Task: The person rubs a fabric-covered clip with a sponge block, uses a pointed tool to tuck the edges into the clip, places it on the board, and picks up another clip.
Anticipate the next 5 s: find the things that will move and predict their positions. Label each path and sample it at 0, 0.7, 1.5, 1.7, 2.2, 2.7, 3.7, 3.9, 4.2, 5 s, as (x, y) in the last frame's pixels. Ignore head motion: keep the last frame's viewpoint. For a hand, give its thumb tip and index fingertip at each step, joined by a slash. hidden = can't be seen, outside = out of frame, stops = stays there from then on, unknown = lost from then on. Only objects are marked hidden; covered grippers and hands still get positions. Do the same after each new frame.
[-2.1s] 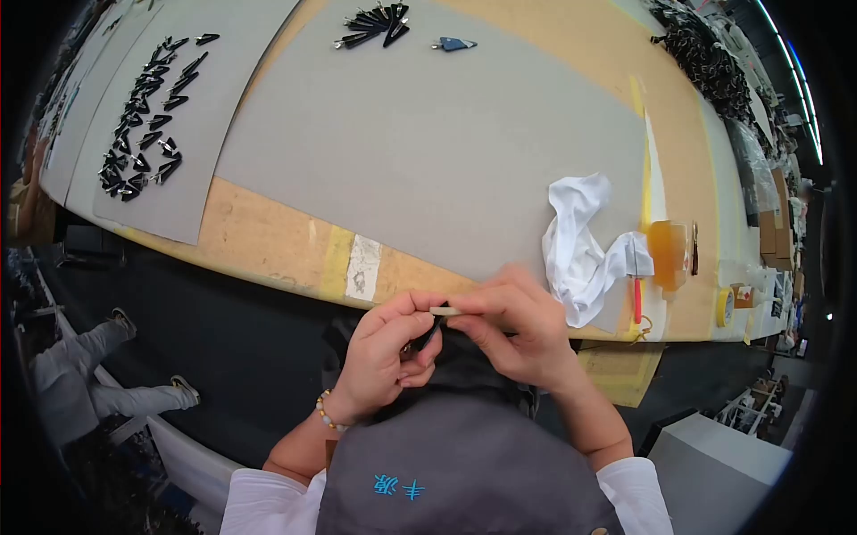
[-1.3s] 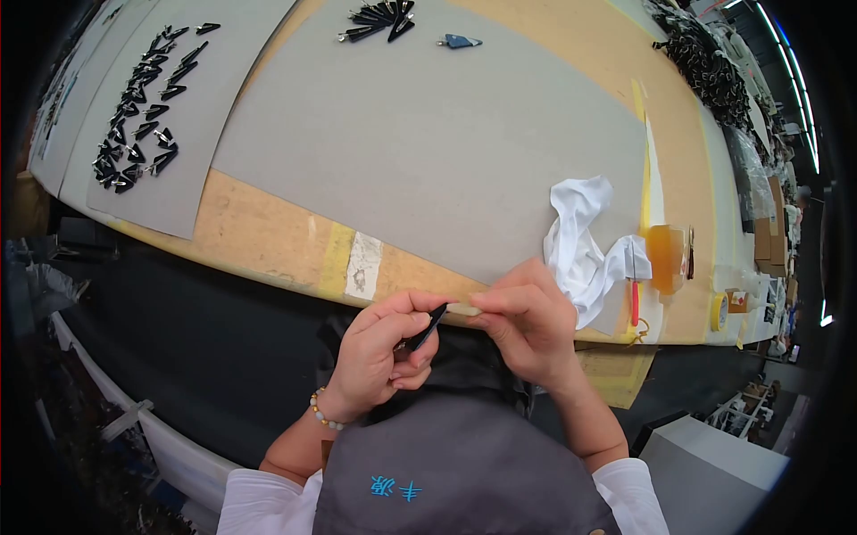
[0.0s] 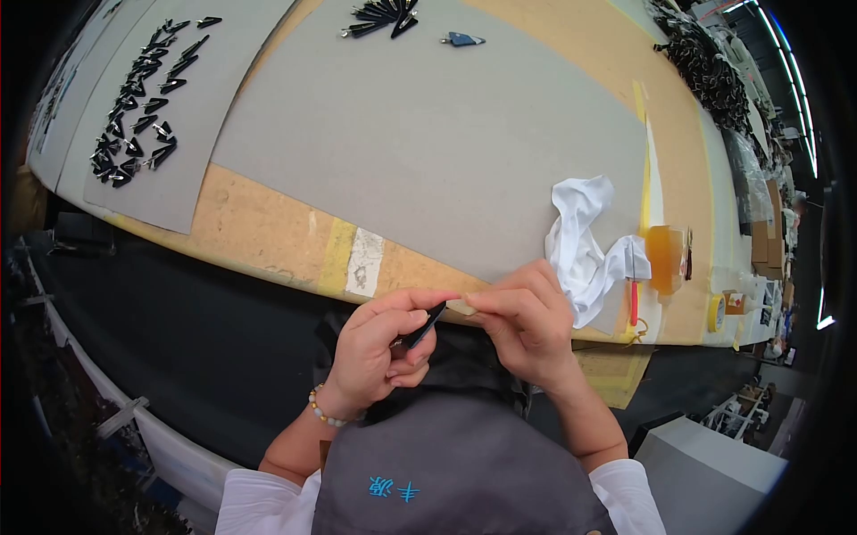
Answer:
dark blue triangular hair clip: (422, 328) (415, 336) (417, 336) (422, 329) (422, 333) (440, 321) (442, 341) (436, 339) (443, 340) (435, 360)
beige sponge block: (461, 306) (436, 324) (444, 319) (461, 299) (454, 317) (483, 306) (480, 328) (484, 326) (481, 330) (473, 333)
left hand: (415, 310)/(452, 297) (415, 310)/(452, 297) (415, 313)/(452, 298) (413, 313)/(450, 295) (417, 315)/(454, 295) (432, 329)/(428, 262) (437, 353)/(438, 346) (433, 341)/(440, 327) (439, 344)/(444, 333) (432, 338)/(441, 334)
right hand: (472, 313)/(476, 295) (453, 324)/(453, 311) (450, 330)/(464, 319) (465, 308)/(481, 300) (458, 322)/(474, 316) (501, 293)/(484, 281) (463, 339)/(459, 324) (491, 323)/(484, 289) (479, 338)/(484, 306) (477, 338)/(477, 312)

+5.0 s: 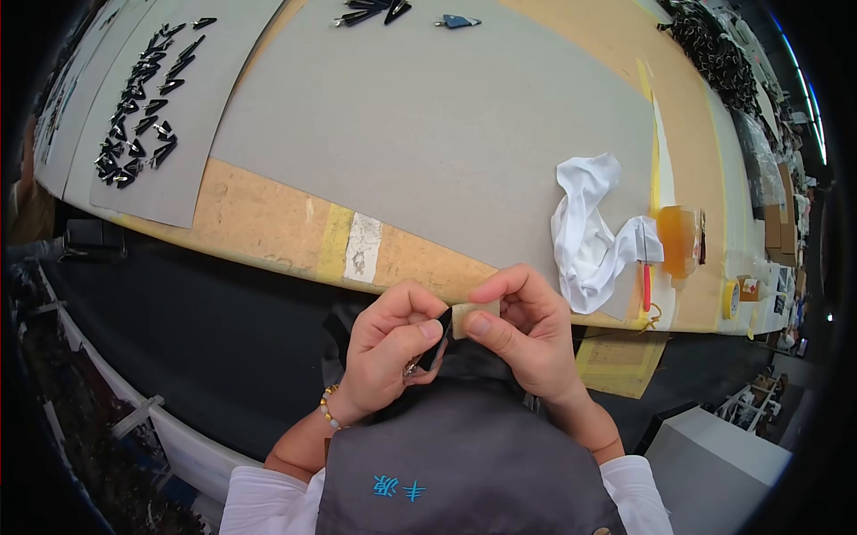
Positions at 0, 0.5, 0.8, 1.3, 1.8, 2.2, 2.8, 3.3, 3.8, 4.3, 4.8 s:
dark blue triangular hair clip: (434, 346) (433, 345) (435, 350) (433, 349) (430, 350) (436, 349) (435, 353) (436, 356) (438, 363) (437, 373) (440, 371)
beige sponge block: (473, 317) (475, 328) (473, 327) (472, 327) (455, 323) (473, 319) (468, 334) (474, 324) (469, 343) (459, 350) (476, 336)
left hand: (431, 323)/(439, 319) (429, 325)/(438, 318) (432, 324)/(441, 322) (428, 327)/(440, 325) (427, 322)/(438, 319) (431, 324)/(443, 319) (433, 325)/(450, 320) (431, 330)/(445, 324) (434, 334)/(460, 321) (435, 344)/(465, 328) (437, 350)/(469, 328)
right hand: (476, 322)/(477, 294) (481, 332)/(478, 303) (470, 332)/(475, 305) (478, 333)/(474, 303) (467, 329)/(470, 308) (482, 328)/(491, 306) (469, 340)/(487, 324) (471, 331)/(488, 315) (471, 350)/(489, 333) (467, 355)/(479, 342) (480, 345)/(493, 329)

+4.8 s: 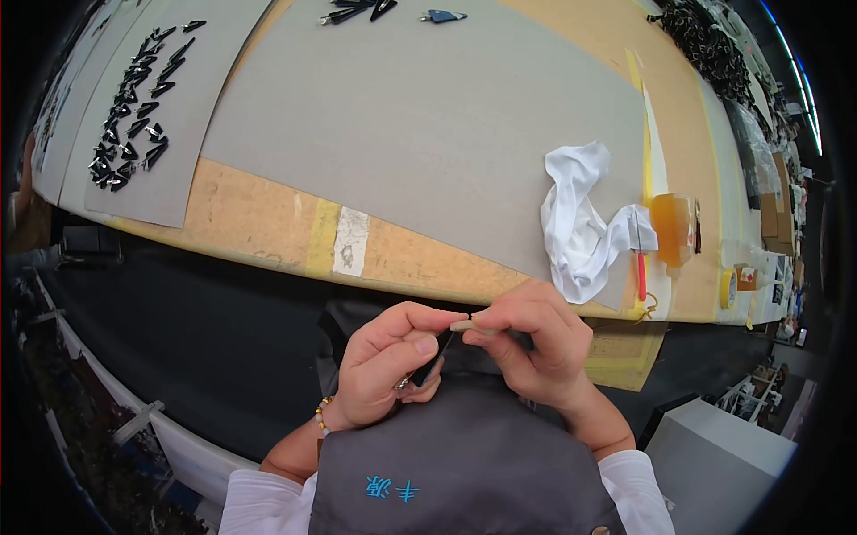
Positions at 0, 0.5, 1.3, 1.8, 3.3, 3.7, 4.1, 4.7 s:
dark blue triangular hair clip: (430, 362) (434, 361) (434, 348) (429, 325) (586, 254) (595, 240) (546, 141) (558, 270)
beige sponge block: (463, 325) (471, 333) (467, 323) (470, 312) (461, 214) stops
white cloth: (581, 223) (581, 223) (581, 223) (581, 223) (579, 217) (585, 224) (557, 186) (560, 193)
pink-handled awl: (641, 265) (641, 265) (641, 265) (641, 265) (586, 322) (603, 314) (592, 334) (599, 326)
left hand: (426, 341)/(458, 318) (427, 342)/(458, 316) (431, 318)/(445, 312) (418, 296)/(438, 295) (611, 262)/(599, 266) (616, 244)/(602, 259) (576, 148)/(565, 169) (589, 281)/(581, 275)
right hand: (469, 335)/(481, 318) (470, 341)/(486, 324) (463, 331)/(479, 308) (484, 325)/(497, 286) (604, 305)/(594, 295) (625, 300)/(609, 315) (617, 340)/(594, 343) (624, 332)/(602, 332)

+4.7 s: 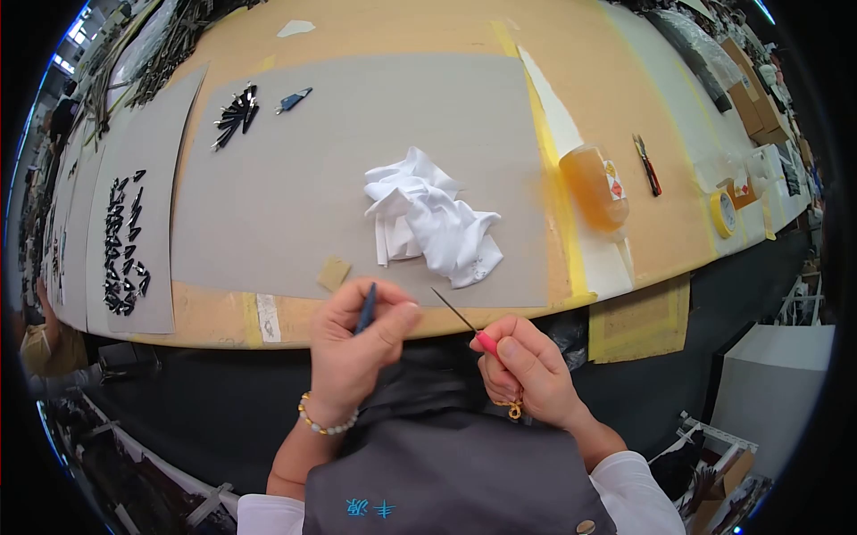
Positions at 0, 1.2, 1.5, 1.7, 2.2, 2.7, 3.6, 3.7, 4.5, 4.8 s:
dark blue triangular hair clip: (367, 309) (339, 330) (361, 338) (375, 345) (369, 349) stops
pink-handled awl: (485, 340) (436, 367) (478, 351) (461, 358) (435, 363) (432, 360) (437, 367) (437, 367) (430, 374) (432, 375)
left hand: (411, 308)/(405, 304) (355, 315)/(363, 325) (351, 321)/(378, 332) (362, 334)/(393, 331) (358, 329)/(380, 317) (360, 328)/(375, 325) stops
right hand: (506, 342)/(476, 348) (431, 390)/(417, 346) (473, 354)/(460, 336) (448, 367)/(424, 345) (407, 365)/(408, 343) (409, 361)/(400, 341) (408, 367)/(405, 353) (409, 367)/(406, 353) (403, 366)/(396, 355) (402, 369)/(401, 357)

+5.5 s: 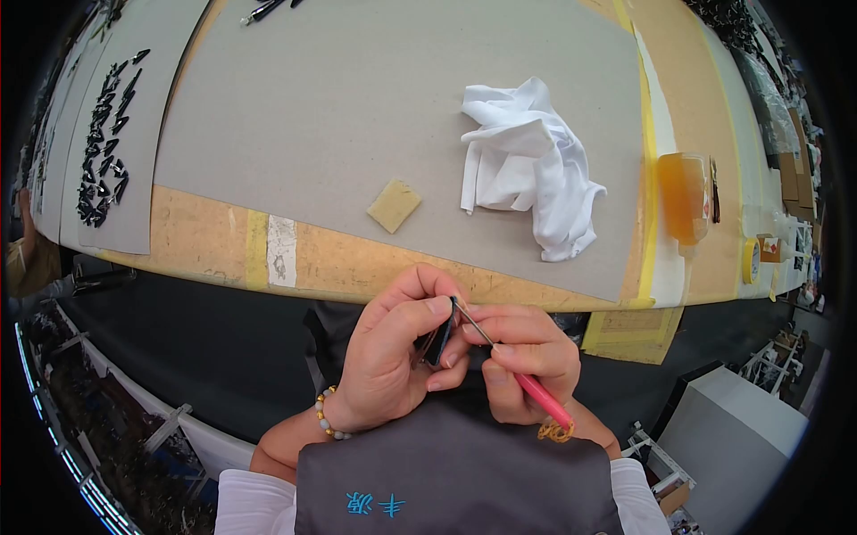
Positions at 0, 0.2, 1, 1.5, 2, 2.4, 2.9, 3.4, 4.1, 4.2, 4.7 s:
dark blue triangular hair clip: (441, 333) (439, 331) (442, 333) (440, 332) (437, 335) (438, 335) (450, 325) (421, 286) (424, 286) (423, 287) (435, 294)
pink-handled awl: (520, 374) (515, 374) (519, 375) (518, 375) (523, 374) (520, 374) (517, 360) (479, 283) (468, 295) (468, 296) (482, 292)
left hand: (438, 299)/(450, 300) (435, 298)/(450, 298) (439, 299)/(451, 300) (436, 292)/(450, 298) (435, 292)/(448, 302) (433, 291)/(448, 302) (432, 291)/(455, 292) (405, 275)/(420, 262) (394, 264)/(420, 255) (393, 264)/(418, 253) (399, 274)/(419, 256)
right hand: (477, 353)/(497, 349) (474, 354)/(492, 350) (479, 358)/(497, 349) (478, 357)/(497, 352) (483, 360)/(496, 349) (482, 358)/(499, 344) (477, 344)/(496, 332) (479, 330)/(475, 353) (461, 300)/(461, 287) (460, 298)/(460, 286) (480, 288)/(471, 275)

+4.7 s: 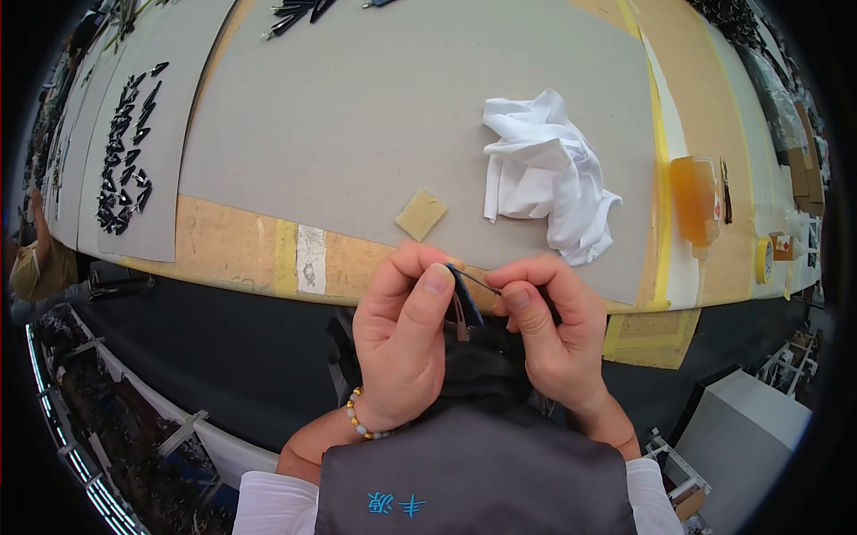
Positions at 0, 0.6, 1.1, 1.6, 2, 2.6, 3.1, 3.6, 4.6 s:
dark blue triangular hair clip: (463, 297) (471, 323) (472, 327) (463, 328) stops
pink-handled awl: (506, 296) (524, 320) (522, 323) (504, 318) (508, 316) (512, 321) (507, 319) (521, 332) (510, 317)
left hand: (430, 278)/(448, 262) (433, 293)/(443, 282) (436, 300)/(446, 293) (434, 300)/(438, 290) (431, 297)/(440, 292) (423, 297)/(433, 294) (431, 302)/(436, 295) stops
right hand: (504, 291)/(496, 279) (499, 321)/(516, 307) (501, 325)/(512, 309) (511, 323)/(509, 311) (513, 312)/(505, 309) (490, 335)/(502, 313) (506, 324)/(507, 311) (507, 332)/(510, 316) (507, 321)/(512, 313)

